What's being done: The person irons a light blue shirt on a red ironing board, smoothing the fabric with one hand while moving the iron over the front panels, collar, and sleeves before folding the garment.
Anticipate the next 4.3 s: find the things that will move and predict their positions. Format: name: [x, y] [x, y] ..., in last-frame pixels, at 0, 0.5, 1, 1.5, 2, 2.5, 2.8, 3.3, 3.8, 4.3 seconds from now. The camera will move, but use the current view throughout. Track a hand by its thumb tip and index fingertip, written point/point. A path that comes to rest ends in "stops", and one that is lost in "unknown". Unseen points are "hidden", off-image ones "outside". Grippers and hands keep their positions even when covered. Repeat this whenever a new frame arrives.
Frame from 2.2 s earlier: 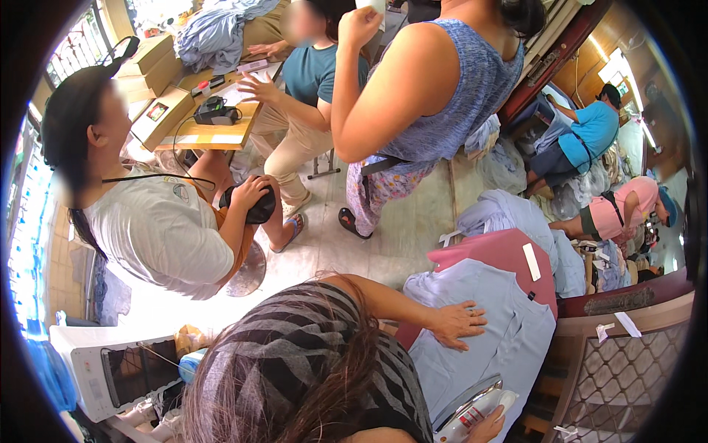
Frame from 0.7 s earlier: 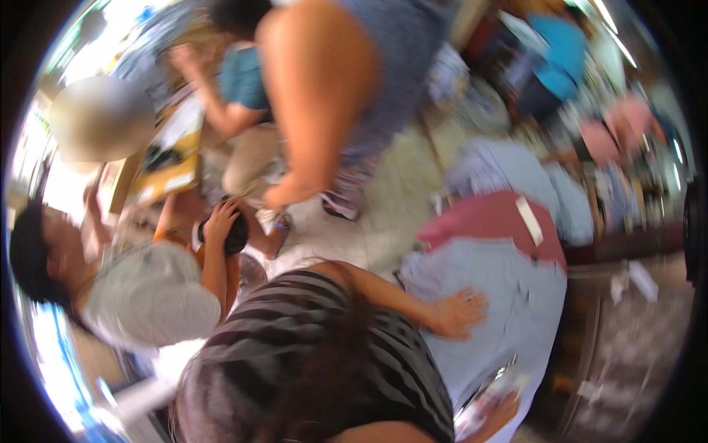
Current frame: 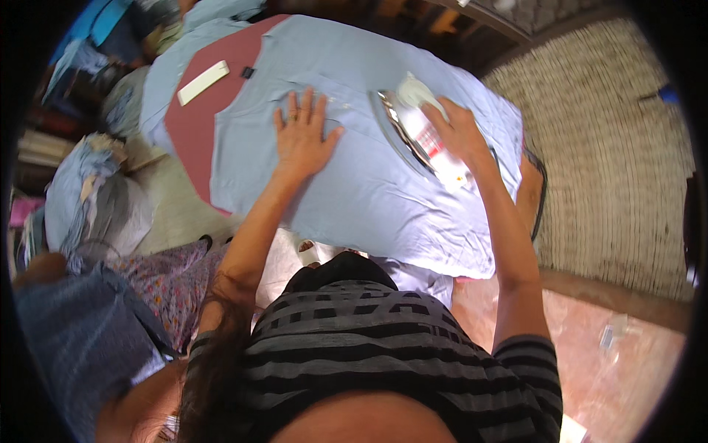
white steam iron: [426, 133] [433, 130] [413, 126] [391, 96] [363, 75] [359, 64] [349, 45] [330, 24] [301, 28] [316, 36]
light blue buttoned shirt: [365, 155] [365, 155] [365, 155] [352, 136] [346, 133] [337, 128] [343, 132] [335, 128] [321, 117] [323, 119]
left hand: [337, 129]/[320, 96] [332, 127]/[315, 94] [295, 82]/[284, 70] [289, 66]/[278, 68] [277, 87]/[267, 89] [270, 68]/[259, 67] [271, 34]/[260, 36] [264, 35]/[261, 37] [227, 78]/[218, 77] [230, 123]/[218, 128]
right hand: [422, 107]/[429, 110] [428, 110]/[433, 112] [414, 105]/[426, 111] [396, 84]/[410, 85] [363, 58]/[375, 59] [361, 48]/[374, 50] [344, 21]/[360, 30] [323, 3]/[341, 12] [286, 10]/[305, 12] [306, 16]/[321, 18]

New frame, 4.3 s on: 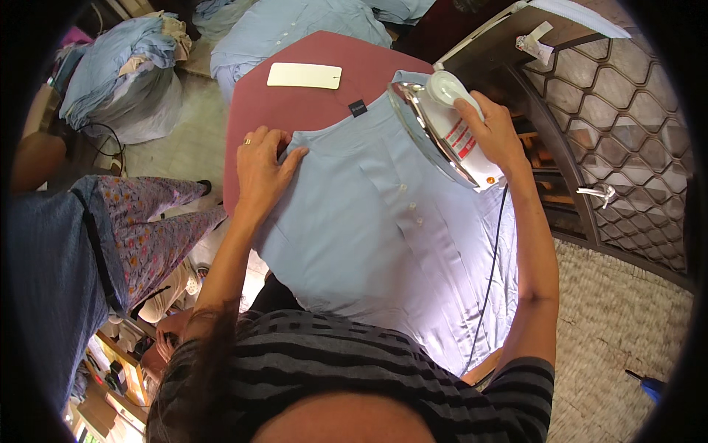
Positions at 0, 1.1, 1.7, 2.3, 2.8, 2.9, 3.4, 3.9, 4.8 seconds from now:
white steam iron: [448, 131] [403, 146] [393, 152] [391, 153] [375, 151] [362, 147] [319, 138] [317, 250] [322, 268]
light blue buttoned shirt: [393, 227] [388, 228] [385, 232] [388, 232] [389, 232] [384, 231] [379, 240] [397, 223] [402, 236]
left hand: [303, 150]/[287, 144] [298, 131]/[290, 130] [301, 130]/[293, 131] [301, 131]/[293, 130] [301, 130]/[293, 129] [297, 131]/[288, 129] [259, 191]/[248, 194] [249, 189]/[245, 190] [299, 177]/[307, 151]
right hand: [457, 105]/[465, 114] [417, 141]/[434, 132] [407, 144]/[422, 135] [406, 148]/[422, 139] [388, 141]/[405, 132] [371, 137]/[390, 128] [302, 114]/[327, 107] [310, 233]/[334, 230] [323, 277]/[342, 266]

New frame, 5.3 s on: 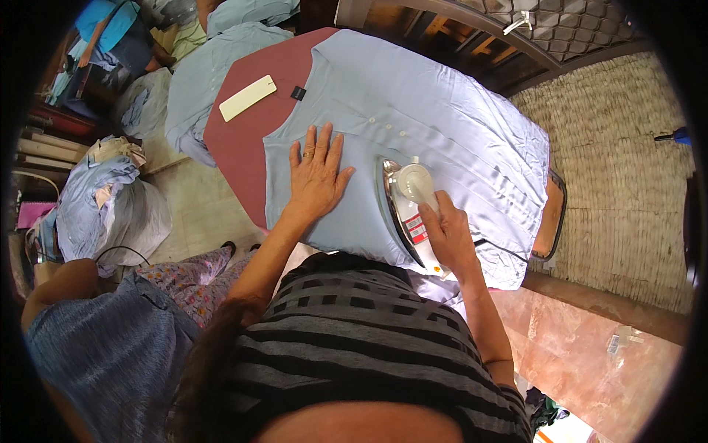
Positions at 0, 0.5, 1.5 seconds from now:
white steam iron: [415, 216] [412, 212] [374, 185]
left hand: [345, 166]/[338, 135] [335, 121]/[328, 110] [333, 108]/[337, 100]
right hand: [423, 207]/[429, 206] [425, 211]/[432, 211] [387, 181]/[386, 180]

